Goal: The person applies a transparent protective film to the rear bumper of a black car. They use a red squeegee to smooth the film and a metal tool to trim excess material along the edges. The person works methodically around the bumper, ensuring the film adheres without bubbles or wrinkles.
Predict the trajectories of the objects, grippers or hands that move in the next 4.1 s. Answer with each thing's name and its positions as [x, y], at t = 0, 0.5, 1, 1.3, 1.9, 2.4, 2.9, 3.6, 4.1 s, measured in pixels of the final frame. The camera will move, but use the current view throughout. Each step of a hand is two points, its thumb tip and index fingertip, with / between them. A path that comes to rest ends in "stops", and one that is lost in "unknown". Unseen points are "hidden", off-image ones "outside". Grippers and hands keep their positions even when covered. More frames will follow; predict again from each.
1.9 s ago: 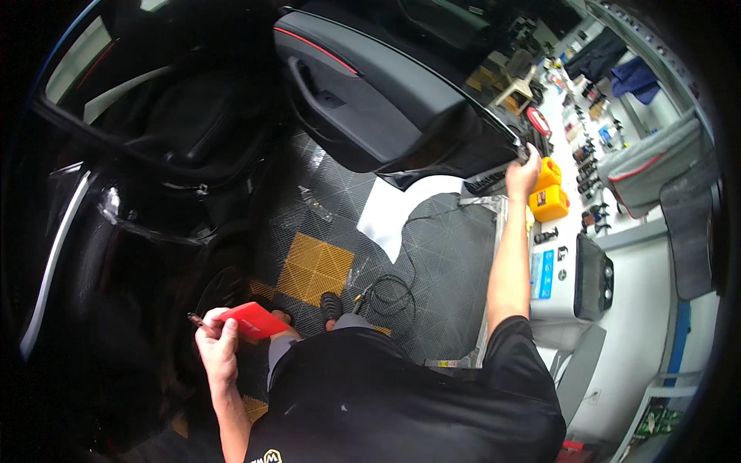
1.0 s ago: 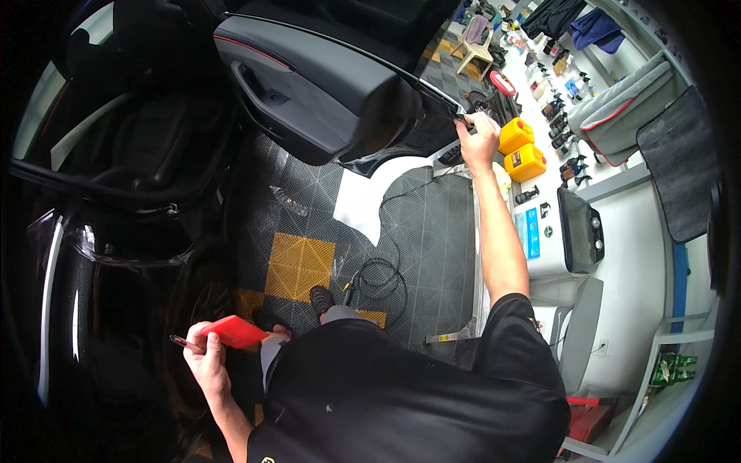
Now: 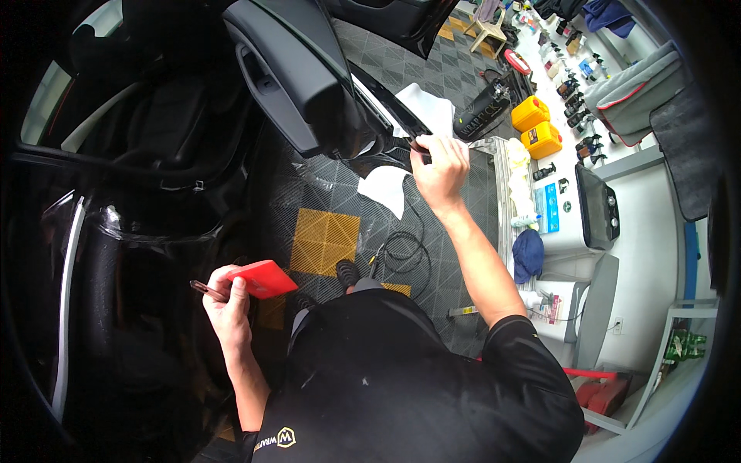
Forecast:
red squeegee: [265, 280] [257, 256] [240, 302] [245, 305] [301, 285] [346, 162] [331, 156] [303, 189] [304, 181]
slim metal trimming knife: [208, 291] [210, 244] [198, 295] [205, 292] [241, 326] [280, 296] [287, 274] [279, 274] [277, 275]
black rear car door: [318, 81] [242, 125] [227, 137] [247, 147] [247, 147] [247, 147] [258, 151] [259, 167] [263, 169]
left hand: [239, 277]/[239, 271] [232, 246]/[238, 244] [217, 292]/[224, 289] [218, 288]/[230, 288] [281, 298]/[273, 294] [295, 263]/[282, 261] [300, 241]/[289, 240] [252, 282]/[289, 237] [251, 288]/[285, 238]
right hand: [414, 148]/[419, 144] [293, 218]/[299, 191] [285, 201]/[288, 196] [309, 173]/[298, 174] [349, 299]/[309, 277] [350, 177]/[339, 178] [334, 163]/[320, 158] [329, 199]/[296, 184] [332, 193]/[303, 177]

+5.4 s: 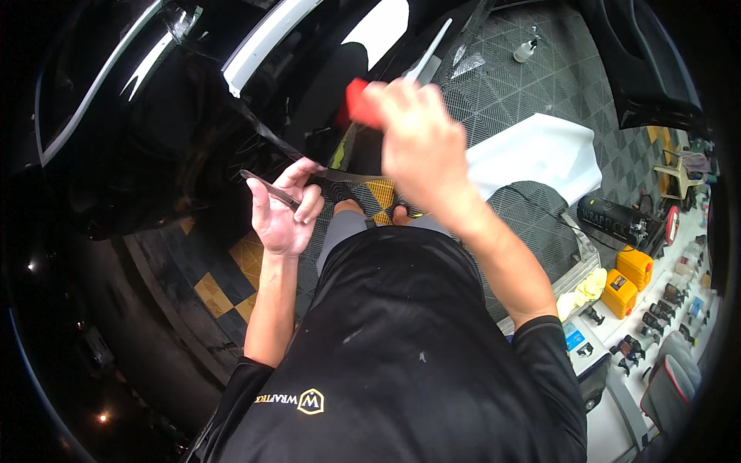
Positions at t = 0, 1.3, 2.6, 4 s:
red squeegee: [365, 104] [483, 149] [440, 144] [400, 136]
slim metal trimming knife: [271, 190] [281, 192] [306, 186] [305, 180]
black rear car door: [336, 69] [354, 70] [361, 60] [378, 16]
left hand: [238, 182]/[309, 160] [311, 197]/[326, 161] [357, 170]/[342, 169] [349, 166]/[335, 156]
right hand: [383, 143]/[373, 113] [474, 154]/[473, 137] [431, 151]/[430, 132] [394, 145]/[391, 125]

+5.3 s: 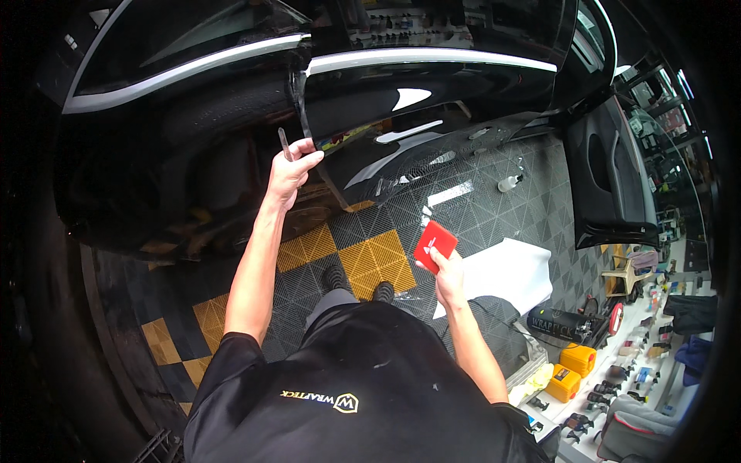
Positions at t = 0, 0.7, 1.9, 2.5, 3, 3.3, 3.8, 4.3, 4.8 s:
red squeegee: [435, 247] [440, 275] [440, 275] [438, 278] [440, 328] [425, 297] [436, 341] [453, 295] [538, 286]
slim metal trimming knife: [285, 145] [281, 128] [277, 121] [261, 217] [271, 290] [300, 243] [296, 267] [347, 259] [466, 192]
black rear car door: [423, 110] [423, 106] [420, 99] [416, 88] stops
left hand: [319, 155]/[317, 144] [315, 133]/[309, 126] [309, 125]/[302, 116] [282, 213]/[284, 212] [280, 296]/[281, 300] [307, 255]/[305, 258] [304, 277]/[301, 281] [351, 268]/[344, 274] [471, 195]/[462, 209]
right hand: [433, 246]/[429, 238] [439, 272]/[439, 261] [436, 274]/[434, 267] [436, 278]/[436, 271] [441, 330]/[437, 331] [424, 298]/[420, 300] [436, 345]/[431, 346] [453, 296]/[449, 296] [536, 283]/[536, 279]

